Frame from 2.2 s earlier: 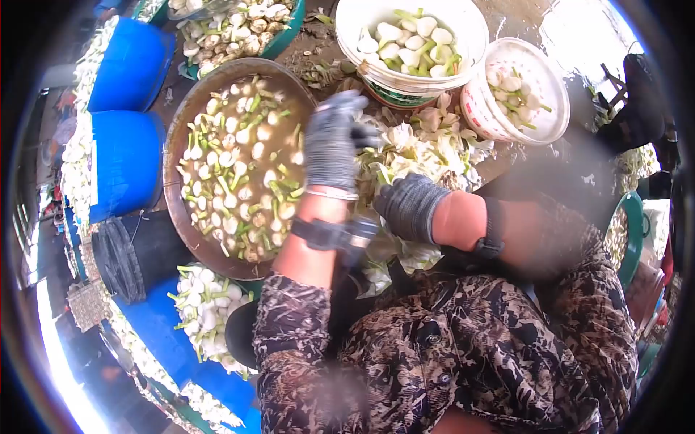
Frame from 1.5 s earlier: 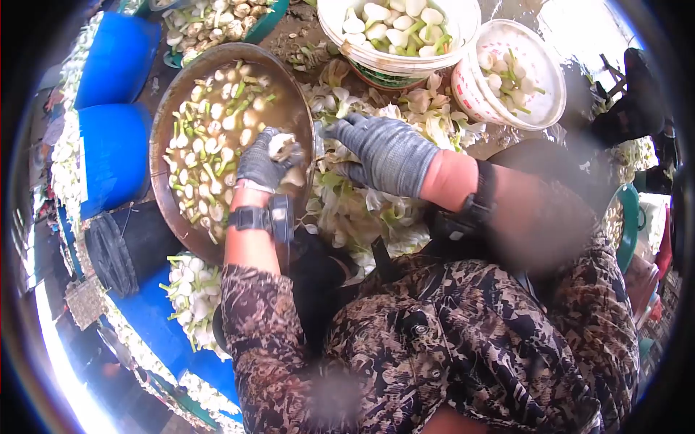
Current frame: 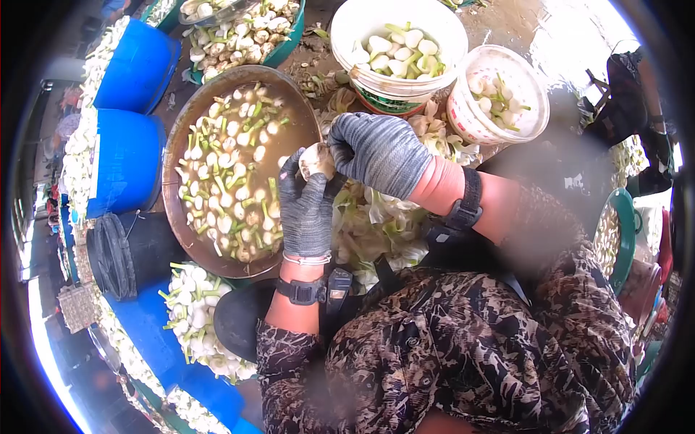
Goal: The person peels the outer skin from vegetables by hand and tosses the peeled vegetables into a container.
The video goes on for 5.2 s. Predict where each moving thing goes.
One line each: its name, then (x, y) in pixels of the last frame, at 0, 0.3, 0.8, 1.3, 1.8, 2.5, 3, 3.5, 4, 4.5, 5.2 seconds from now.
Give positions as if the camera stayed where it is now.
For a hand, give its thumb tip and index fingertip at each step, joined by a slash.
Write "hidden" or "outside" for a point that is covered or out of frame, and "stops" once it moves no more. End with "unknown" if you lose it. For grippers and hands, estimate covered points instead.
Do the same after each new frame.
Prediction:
garlic bulb with green stem: (316, 162) (312, 167) (320, 185) (339, 197) (337, 211) (352, 187) (476, 90) hidden hidden hidden hidden
large garlic bulb with long green stem: hidden hidden hidden hidden hidden hidden hidden hidden (308, 152) (317, 164) (319, 166)
left hand: (316, 169)/(310, 150) (301, 181)/(303, 149) (330, 187)/(331, 164) (351, 202)/(336, 172) (360, 221)/(332, 170) (342, 198)/(341, 158) (417, 101)/(400, 85) (300, 153)/(300, 163) (325, 165)/(301, 135) (333, 181)/(302, 146) (331, 176)/(310, 145)
right hand: (338, 150)/(343, 142) (390, 113)/(389, 107) (343, 175)/(338, 163) (346, 175)/(350, 169) (339, 198)/(336, 185) (377, 104)/(377, 117) (391, 201)/(391, 196) (374, 213)/(381, 202) (340, 138)/(345, 133) (340, 155)/(348, 147) (344, 154)/(348, 143)

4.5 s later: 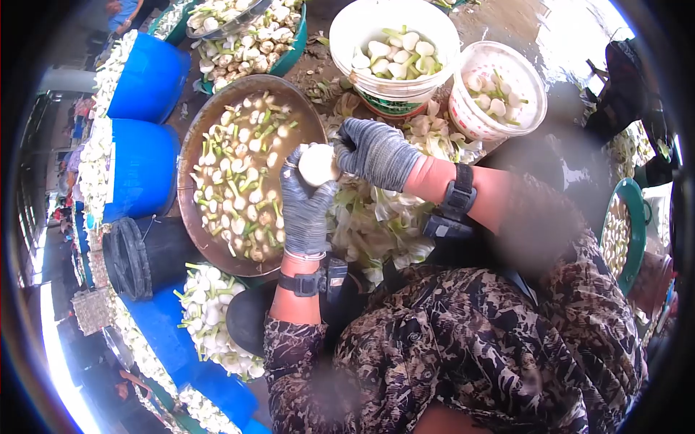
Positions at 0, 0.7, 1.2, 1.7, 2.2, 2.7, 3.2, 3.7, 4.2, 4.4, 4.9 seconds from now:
large garlic bulb with long green stem: (318, 165) (320, 166) (308, 174) (309, 179) (320, 181) (330, 188) (323, 192) (337, 190) (305, 182) (294, 175) (335, 184)
left hand: (333, 179)/(304, 148) (332, 175)/(311, 147) (296, 190)/(300, 152) (302, 184)/(310, 160) (318, 192)/(316, 163) (335, 198)/(323, 170) (330, 197)/(320, 169) (345, 203)/(328, 171) (294, 187)/(309, 163) (287, 180)/(290, 157) (352, 193)/(331, 170)
right hand: (338, 155)/(346, 148) (342, 154)/(345, 144) (369, 112)/(373, 111) (334, 139)/(341, 138) (337, 173)/(341, 162) (337, 172)/(344, 168) (338, 180)/(340, 167) (358, 164)/(352, 154) (371, 170)/(365, 159) (376, 175)/(372, 163) (353, 169)/(351, 157)

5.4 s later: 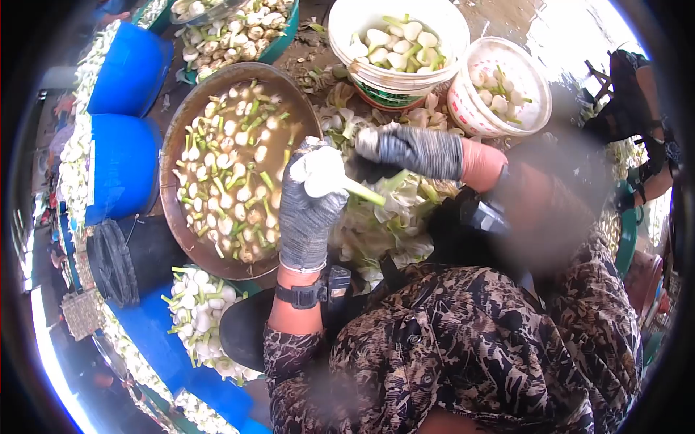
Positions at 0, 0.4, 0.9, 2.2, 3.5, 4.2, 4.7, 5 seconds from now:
large garlic bulb with long green stem: (324, 173) (328, 177) (330, 166) (363, 40) hidden hidden hidden hidden
small garlic bulb with stem: hidden hidden hidden hidden (286, 194) (313, 176) (320, 175) (326, 176)
left hand: (305, 186)/(311, 154) (301, 169)/(308, 156) (297, 173)/(306, 170) (364, 163)/(366, 164) (278, 174)/(284, 172) (316, 177)/(310, 160) (327, 178)/(313, 164) (325, 181)/(315, 156)
right hand: (362, 159)/(356, 165) (353, 195)/(344, 176) (364, 176)/(358, 153) (366, 62)/(358, 60) (341, 202)/(324, 169) (338, 189)/(324, 157) (341, 164)/(344, 155) (362, 123)/(368, 123)

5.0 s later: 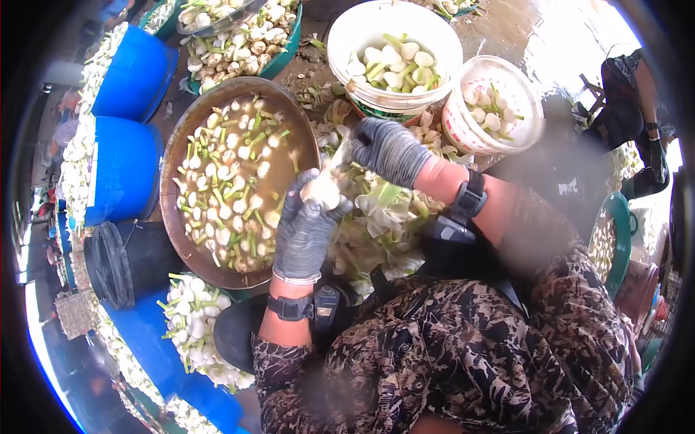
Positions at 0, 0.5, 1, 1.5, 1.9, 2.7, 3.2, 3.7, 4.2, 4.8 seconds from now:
small garlic bulb with stem: (320, 192) (325, 212) (332, 204) (279, 185) (452, 104) hidden hidden hidden hidden hidden
large garlic bulb with long green stem: hidden hidden hidden hidden hidden (273, 199) (312, 185) (317, 184) (308, 191) (328, 200)
left hand: (320, 197)/(311, 173) (343, 217)/(323, 177) (345, 210)/(320, 171) (266, 181)/(279, 174) (429, 115)/(422, 94) (259, 184)/(269, 184) (312, 197)/(305, 179) (317, 194)/(305, 172) (281, 199)/(309, 174) (345, 214)/(319, 171)
right hand: (356, 143)/(362, 142) (338, 201)/(338, 188) (337, 182)/(342, 179) (364, 247)/(360, 237) (361, 252)/(350, 240) (347, 211)/(336, 186) (332, 188)/(328, 163) (336, 165)/(340, 161) (335, 169)/(329, 157) (337, 176)/(341, 171)

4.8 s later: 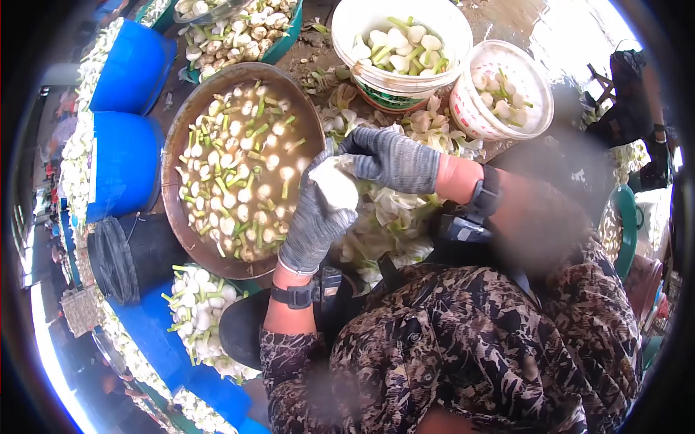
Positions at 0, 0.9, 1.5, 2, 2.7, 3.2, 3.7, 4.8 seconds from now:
large garlic bulb with long green stem: (337, 187) (335, 178) (355, 104) hidden hidden hidden hidden hidden
garlic bulb with green stem: hidden hidden hidden hidden (297, 150) (324, 172) (305, 167) (304, 161)
left hand: (354, 201)/(326, 156) (345, 187)/(329, 160) (348, 99)/(360, 90) (247, 144)/(252, 147) (300, 158)/(291, 139) (339, 186)/(317, 156) (324, 173)/(287, 152) (313, 171)/(295, 148)
right hand: (345, 162)/(350, 157) (356, 138)/(366, 134) (385, 218)/(379, 209) (390, 206)/(380, 195) (345, 158)/(348, 152) (349, 157)/(352, 151) (332, 161)/(339, 156) (330, 157)/(327, 144)

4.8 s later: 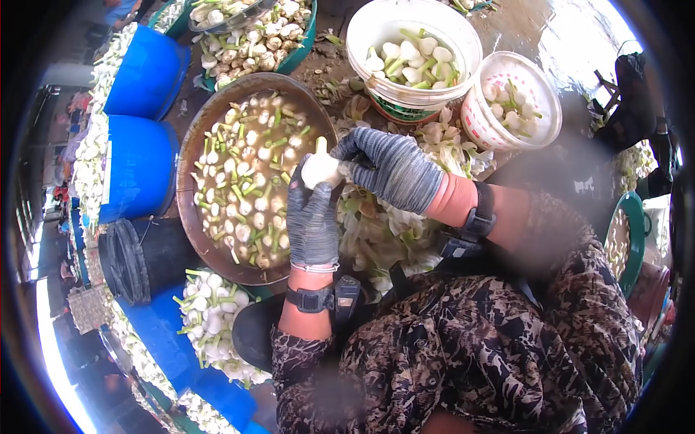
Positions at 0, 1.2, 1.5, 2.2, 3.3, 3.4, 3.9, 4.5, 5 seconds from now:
garlic bulb with green stem: (321, 170) (342, 191) (352, 193) (356, 204) hidden hidden hidden hidden hidden
left hand: (330, 180)/(313, 158) (341, 197)/(349, 163) (372, 208)/(353, 171) (368, 205)/(355, 179) (317, 193)/(321, 197) (306, 194)/(309, 191) (339, 182)/(332, 159) (343, 195)/(330, 180) (344, 191)/(330, 177)
right hand: (347, 167)/(344, 154) (363, 176)/(352, 164) (361, 175)/(364, 165) (363, 159)/(367, 154) (395, 215)/(387, 202) (397, 210)/(393, 206) (350, 204)/(349, 164) (349, 181)/(356, 173) (354, 178)/(356, 166)

